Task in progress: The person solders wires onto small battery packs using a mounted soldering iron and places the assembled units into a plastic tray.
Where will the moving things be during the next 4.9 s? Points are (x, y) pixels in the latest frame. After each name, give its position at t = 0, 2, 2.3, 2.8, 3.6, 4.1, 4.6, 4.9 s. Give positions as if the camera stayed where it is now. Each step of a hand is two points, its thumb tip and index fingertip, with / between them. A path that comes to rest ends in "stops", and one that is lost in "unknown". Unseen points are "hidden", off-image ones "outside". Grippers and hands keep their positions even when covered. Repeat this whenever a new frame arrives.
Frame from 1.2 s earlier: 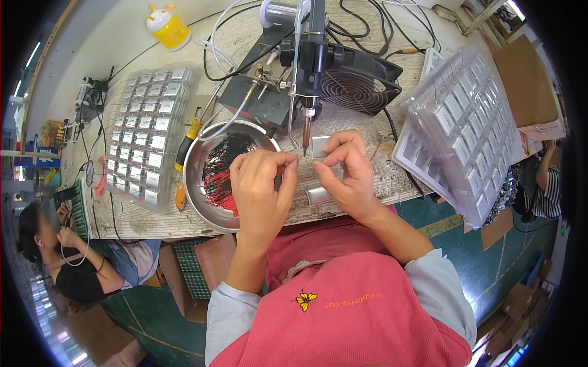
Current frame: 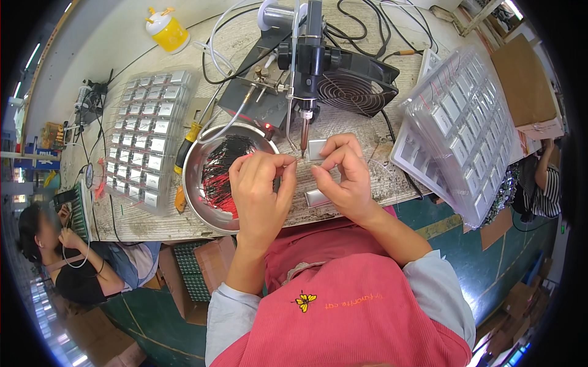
silver battery pack: hidden (334, 166) (331, 171) (329, 174) (325, 181) (325, 184) (324, 172) (320, 163)
short red wire: (300, 160) (312, 177) (309, 182) (313, 191) hidden hidden hidden hidden
short black wire: hidden hidden hidden (222, 164) (308, 197) (309, 195) (306, 181) (301, 167)
left hand: (292, 168)/(288, 166) (254, 187)/(250, 185) (235, 171)/(230, 169) (222, 170)/(217, 160) (302, 205)/(302, 200) (300, 204)/(298, 201) (301, 189)/(299, 185) (296, 177)/(293, 174)

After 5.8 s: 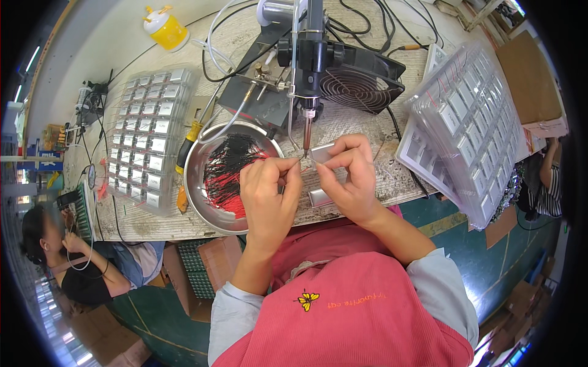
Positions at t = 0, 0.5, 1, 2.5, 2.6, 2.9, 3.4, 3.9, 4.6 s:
silver battery pack: (322, 154) (324, 157) hidden (321, 164) (323, 165) (329, 171) (489, 123) (473, 73) (466, 75)
short black wire: (302, 158) (304, 159) (303, 160) (302, 164) (302, 165) (307, 171) (405, 100) (462, 58) hidden
left hand: (295, 169)/(293, 165) (297, 170)/(294, 166) (298, 171)/(295, 168) (296, 175)/(293, 173) (296, 175)/(293, 172) (295, 180)/(291, 176) (248, 177)/(241, 171) (256, 181)/(245, 169) (252, 183)/(242, 171)

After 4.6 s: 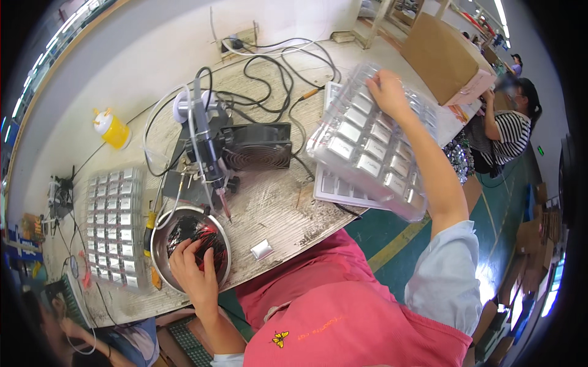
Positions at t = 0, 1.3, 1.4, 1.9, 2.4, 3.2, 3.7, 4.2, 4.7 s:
silver battery pack: hidden (279, 240) (276, 241) (268, 237) (267, 238) (264, 241) (261, 225) (252, 216) (250, 212)
short red wire: hidden hidden hidden (196, 245) (259, 254) (254, 249) (244, 240) (237, 230) (236, 225)
left hand: (208, 253)/(197, 245) (200, 255)/(198, 255) (198, 255)/(197, 254) (192, 253)/(191, 251) (256, 258)/(250, 255) (251, 251)/(246, 250) (239, 246)/(235, 245) (233, 238)/(229, 237) (233, 234)/(227, 232)
right hand: (368, 79)/(375, 82) (286, 242)/(292, 236) (284, 244)/(290, 237) (276, 247)/(277, 242) (273, 256)/(273, 248) (273, 255)/(275, 248) (268, 237)/(273, 231) (258, 228)/(264, 224) (254, 223)/(260, 219)

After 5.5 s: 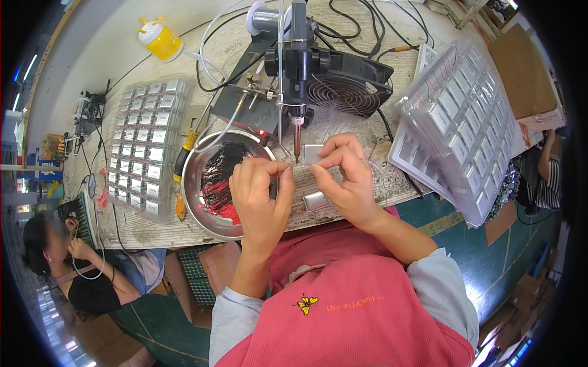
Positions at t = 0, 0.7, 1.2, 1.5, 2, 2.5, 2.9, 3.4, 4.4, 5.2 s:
silver battery pack: (314, 154) (314, 157) (313, 154) (314, 154) (315, 155) (315, 157) (326, 157) (327, 158) (327, 164) (321, 168)
short red wire: (295, 165) (296, 167) (295, 164) (296, 164) (292, 168) (289, 171) (304, 171) (303, 172) (306, 179) (308, 188)

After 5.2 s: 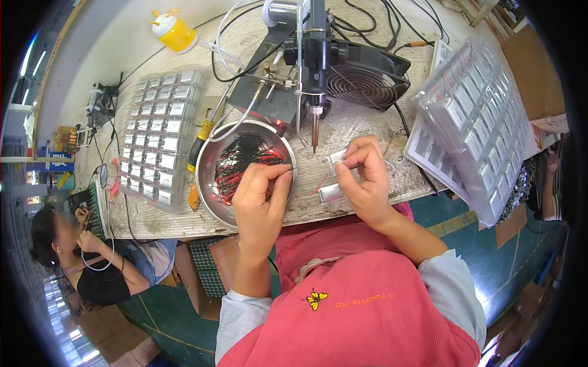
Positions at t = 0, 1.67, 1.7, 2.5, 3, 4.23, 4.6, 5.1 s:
silver battery pack: (338, 161) (332, 151) (332, 151) (331, 154) (329, 153) (492, 55) (480, 61) (482, 64)
short black wire: (295, 169) (311, 154) (311, 154) (310, 158) (308, 158) hidden hidden hidden
left hand: (288, 175)/(285, 168) (307, 164)/(300, 162) (307, 164)/(301, 161) (306, 163)/(301, 164) (306, 165)/(299, 164) (268, 170)/(266, 171) (265, 172)/(263, 173) (260, 174)/(259, 173)
right hand: (337, 168)/(347, 164) (329, 163)/(339, 158) (329, 163)/(338, 158) (327, 166)/(337, 160) (326, 166)/(335, 160) (495, 62)/(496, 63) (486, 62)/(486, 64) (491, 65)/(495, 65)

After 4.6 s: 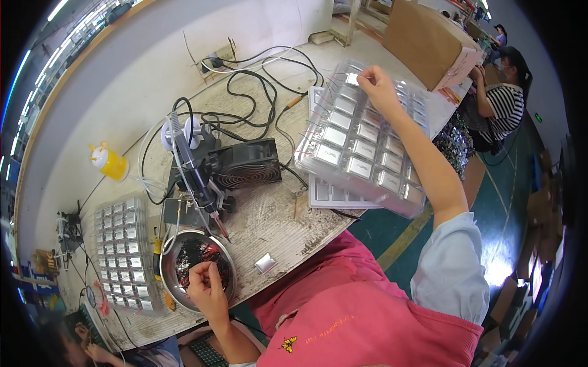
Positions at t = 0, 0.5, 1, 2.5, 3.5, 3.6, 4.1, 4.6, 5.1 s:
silver battery pack: hidden hidden hidden (341, 165) (271, 275) (268, 273) (269, 265) (268, 258) (272, 253)
left hand: (211, 265)/(211, 266) (208, 268)/(208, 268) (207, 267)/(206, 268) (207, 275)/(206, 273) (258, 279)/(259, 284) (257, 278)/(258, 282) (267, 281)/(257, 269) (263, 283)/(260, 280) (209, 285)/(204, 285)
right hand: (357, 78)/(359, 78) (361, 78)/(366, 74) (360, 69)/(363, 73) (338, 167)/(361, 155) (286, 270)/(292, 265) (285, 271)/(290, 266) (280, 273)/(280, 268) (279, 275)/(279, 270) (284, 267)/(286, 260)

